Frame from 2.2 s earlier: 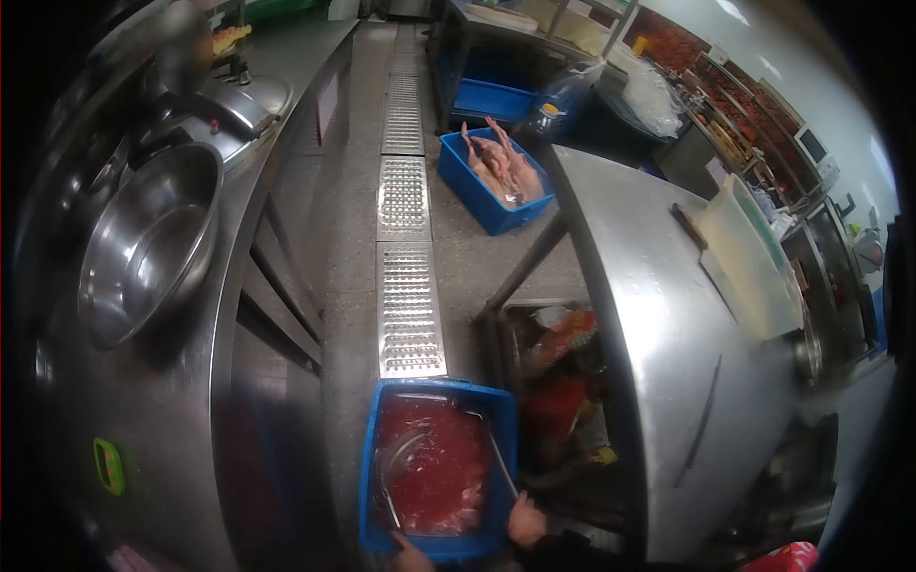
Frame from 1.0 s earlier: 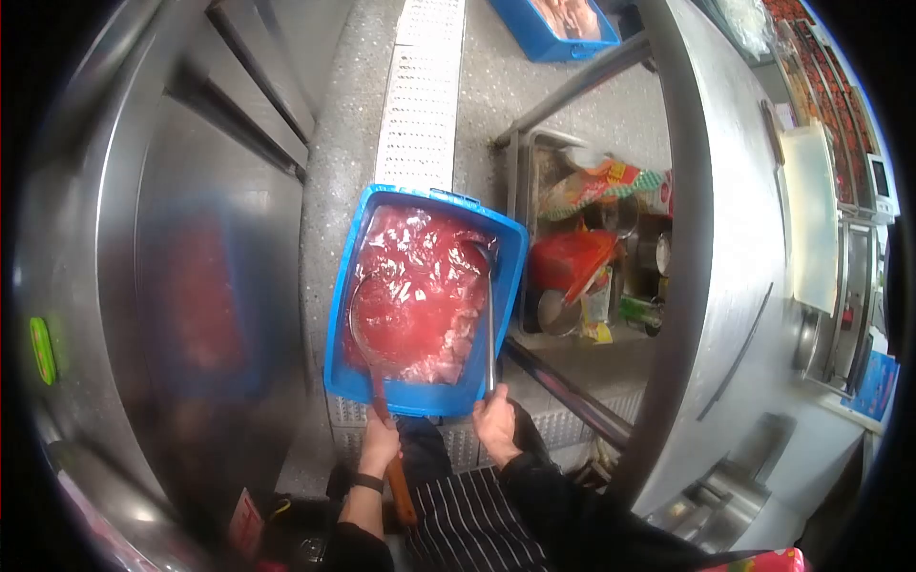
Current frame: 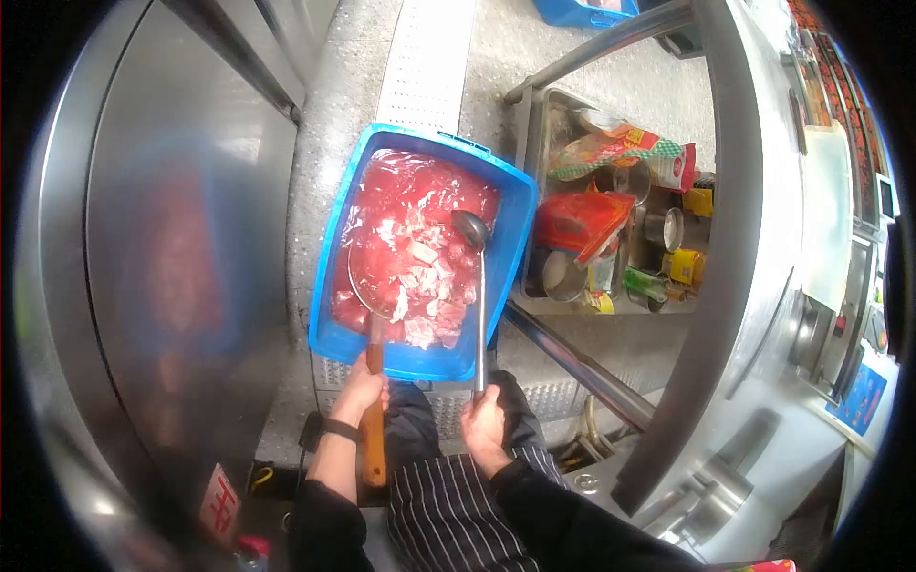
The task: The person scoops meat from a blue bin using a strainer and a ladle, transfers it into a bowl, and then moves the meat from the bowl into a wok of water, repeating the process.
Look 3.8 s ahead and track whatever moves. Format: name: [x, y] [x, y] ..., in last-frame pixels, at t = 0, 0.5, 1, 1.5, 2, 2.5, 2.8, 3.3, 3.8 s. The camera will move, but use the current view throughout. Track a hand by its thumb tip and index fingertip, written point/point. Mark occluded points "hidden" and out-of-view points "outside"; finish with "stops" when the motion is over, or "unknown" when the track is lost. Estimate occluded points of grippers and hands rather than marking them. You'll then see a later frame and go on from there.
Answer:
wire strainer with wooden handle: [396, 272] [415, 261] [419, 250] [422, 231] [429, 250] [432, 290] [457, 356] [540, 509] hidden
long steel ladle: [469, 229] [460, 261] [468, 217] [493, 218] [506, 232] [493, 229] [641, 171] hidden outside
heap of raw meat chunks: [418, 272] [425, 261] [414, 234] [420, 214] [421, 223] [420, 262] [436, 316] [478, 415] outside
large square raw rib piece: hidden hidden hidden hidden [482, 254] [486, 293] [524, 343] [603, 432] outside
left hand: [390, 377]/[381, 348] [404, 360]/[397, 339] [440, 313]/[439, 320] [446, 309]/[441, 310] [442, 345]/[436, 342] [444, 402]/[439, 394] [469, 475]/[466, 472] outside outside
right hand: [469, 403]/[485, 398] [439, 401]/[455, 394] [472, 408]/[488, 399] [486, 416]/[500, 407] [493, 444]/[508, 436] [500, 513]/[507, 494] [588, 568]/[598, 548] [756, 529]/[765, 502] outside

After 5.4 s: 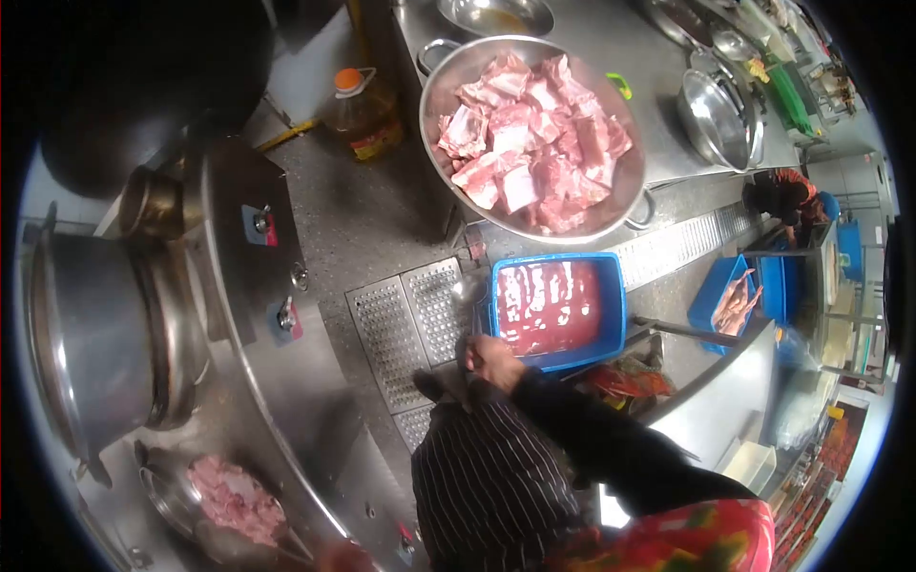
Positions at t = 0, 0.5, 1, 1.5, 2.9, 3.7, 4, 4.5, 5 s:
long steel ladle: [465, 296] [488, 252] [434, 260] [415, 274] [189, 472] [151, 533] [161, 490] [164, 476] [174, 424]
small raw meat chunk: [474, 252] [474, 252] [422, 265] [409, 281] [215, 433] hidden hidden hidden hidden
large square raw rib piece: [245, 488] [245, 488] [245, 488] [245, 488] [245, 488] [245, 488] [227, 482] [244, 528] [337, 313]
left hand: [361, 559]/[348, 543] [413, 461]/[417, 454] [398, 418]/[409, 422] [405, 352]/[402, 353] [310, 568]/[294, 569] [251, 520]/[231, 513] [233, 488]/[223, 484] [234, 537]/[226, 528] [194, 451]/[203, 402]
right hand: [469, 341]/[470, 346] [465, 296]/[472, 301] [456, 324]/[457, 327] [467, 331]/[471, 324] [416, 554]/[389, 531] [232, 537]/[207, 514] [255, 502]/[232, 472] [298, 534]/[279, 496] [399, 505]/[369, 470]

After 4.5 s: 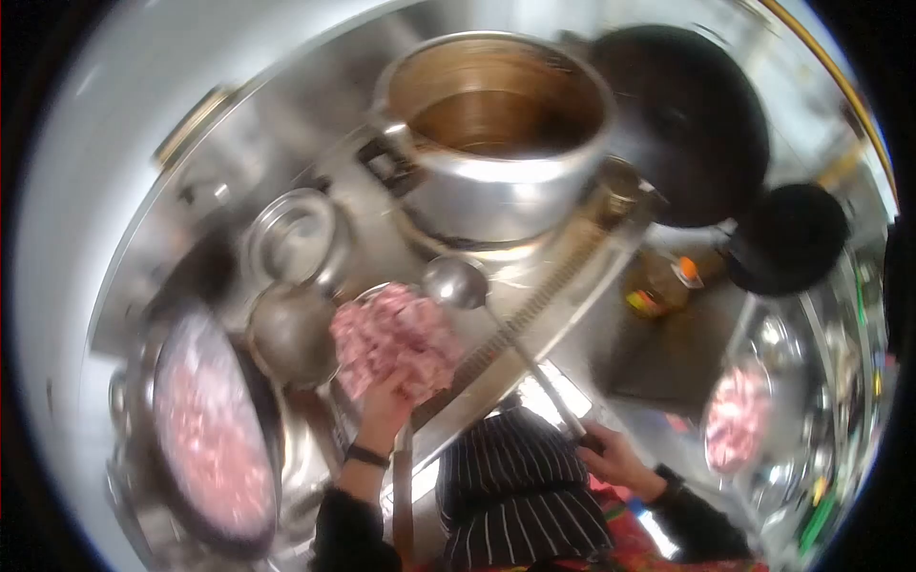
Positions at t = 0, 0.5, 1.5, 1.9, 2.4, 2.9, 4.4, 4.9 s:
wire strainer with wooden handle: [394, 343] [394, 343] [399, 366] stops
long steel ladle: [455, 282] [574, 316] [292, 251] [277, 266] [289, 287] [331, 264] [405, 255] [410, 267]
heap of raw meat chunks: [395, 339] [395, 339] [392, 372] [399, 359] stops
large square raw rib piece: [412, 376] [752, 419] hidden hidden hidden hidden hidden hidden
marbled raw meat chunk: hidden hidden hidden hidden [352, 337] [348, 350] [298, 342] [298, 342]
left hand: [404, 371]/[404, 358] [717, 400]/[720, 393] [444, 484]/[437, 479] [416, 461]/[391, 451] [348, 343]/[332, 336] [352, 356]/[347, 355] [380, 315]/[379, 317] [374, 361]/[361, 344]
right hand: [578, 452]/[577, 422] [602, 486]/[605, 459] [434, 351]/[434, 344] [339, 291]/[341, 295] [445, 339]/[456, 343] [518, 379]/[498, 348] [562, 394]/[550, 367] [564, 399]/[550, 376]

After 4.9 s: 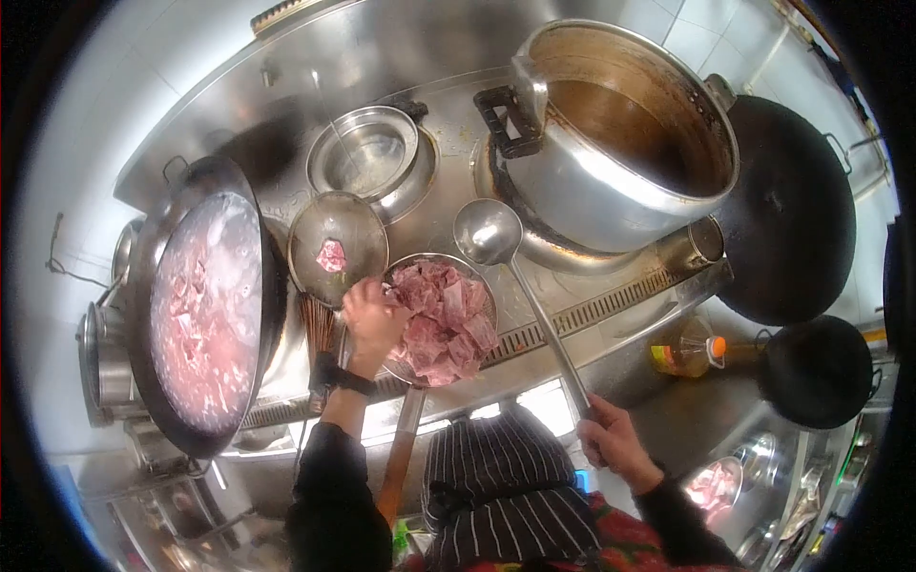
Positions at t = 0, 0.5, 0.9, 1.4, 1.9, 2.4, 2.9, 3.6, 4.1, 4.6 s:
long steel ladle: [487, 232] [513, 235] [514, 234] [502, 231] [514, 240] [502, 242] [480, 239] [496, 244] [501, 247] [506, 242]
marbled raw meat chunk: hidden hidden hidden hidden hidden [383, 307] [337, 245] stops
pink raw meat chunk: hidden hidden hidden hidden hidden hidden [371, 345] [371, 345] [371, 345] [354, 302]
left hand: [405, 309]/[399, 287] [425, 293]/[422, 280] [475, 298]/[466, 284] [485, 336]/[496, 320] [451, 329]/[454, 308] [423, 315]/[418, 308] [436, 358]/[423, 349] [424, 354]/[422, 353] [447, 373]/[440, 352] [352, 319]/[360, 320]
right hand: [580, 427]/[574, 399] [590, 437]/[585, 405] [590, 439]/[584, 409] [578, 434]/[574, 404] [580, 438]/[573, 409] [573, 438]/[569, 406] [565, 438]/[557, 409] [566, 440]/[559, 411] [567, 441]/[560, 419] [569, 436]/[565, 427]

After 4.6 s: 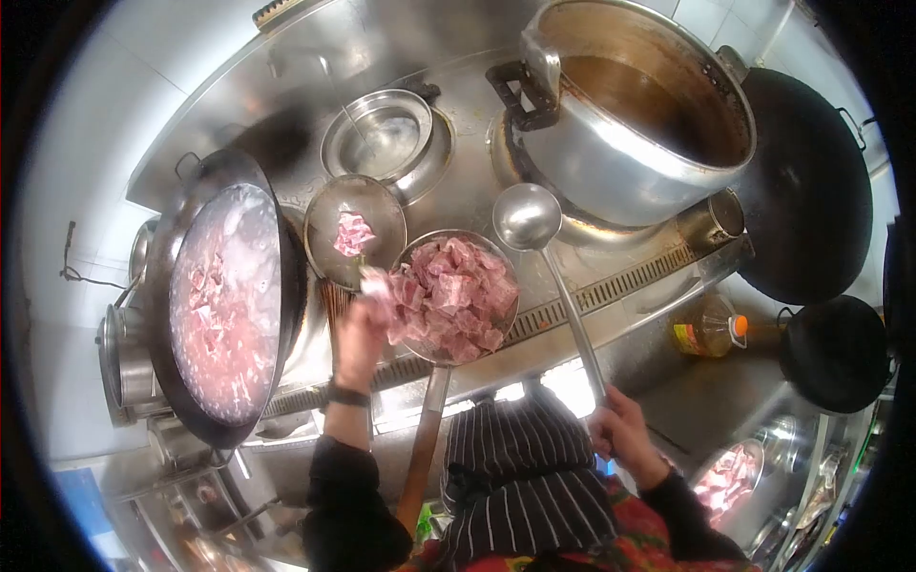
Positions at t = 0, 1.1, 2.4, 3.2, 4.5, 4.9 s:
wire strainer with wooden handle: [452, 296] [452, 296] [457, 299] [141, 335] [146, 392] [140, 419]
long steel ladle: [527, 216] [532, 217] [496, 196] [147, 265] [180, 295] [175, 320]
heap of raw meat chunks: [452, 297] [452, 297] [453, 298] [136, 341] [213, 368] [213, 368]
pink raw meat chunk: [375, 283] [367, 263] stops
left hand: [373, 300]/[381, 300] [401, 325]/[387, 310] [469, 402]/[471, 398] [213, 429]/[209, 425] [203, 481]/[201, 472] [210, 499]/[205, 492]
right hand: [595, 414]/[591, 404] [598, 414]/[596, 410] [603, 406]/[611, 371] [362, 456]/[353, 411] [335, 389]/[326, 345] [324, 387]/[316, 347]

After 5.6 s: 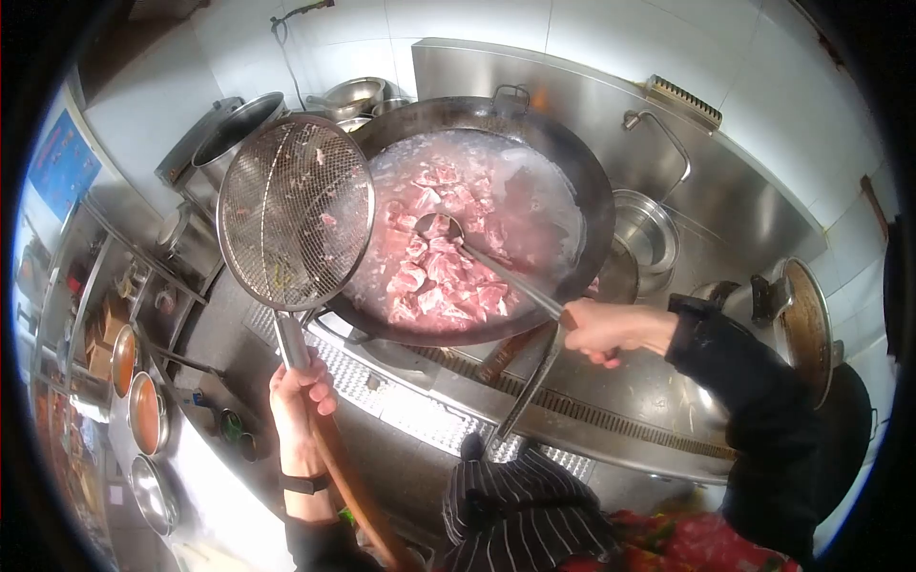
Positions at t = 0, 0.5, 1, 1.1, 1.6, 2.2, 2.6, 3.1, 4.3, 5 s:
wire strainer with wooden handle: [296, 213] [271, 206] [303, 203] [305, 205] [295, 223] [318, 224] [319, 221] [282, 243] [258, 234] [239, 241]
long steel ladle: [439, 232] [453, 239] [497, 228] [496, 226] [514, 204] [468, 228] [460, 229] [428, 248] [410, 221] [381, 221]
heap of raw meat chunks: [444, 279] [437, 275] [458, 273] [458, 274] [449, 279] [450, 283] [446, 285] [439, 284] [413, 285] [418, 282]
left hand: [312, 372]/[311, 355] [296, 367]/[298, 346] [313, 362]/[317, 341] [315, 363]/[318, 342] [310, 378]/[315, 357] [327, 392]/[333, 367] [327, 380]/[331, 361] [306, 398]/[308, 376] [289, 403]/[292, 377] [279, 413]/[282, 383]
right hand: [578, 346]/[579, 339] [578, 380]/[582, 372] [611, 417]/[616, 408] [609, 418]/[614, 409] [605, 390]/[616, 385] [591, 359]/[599, 356] [598, 359]/[607, 356] [604, 378]/[611, 377] [563, 360]/[569, 361] [517, 326]/[523, 327]

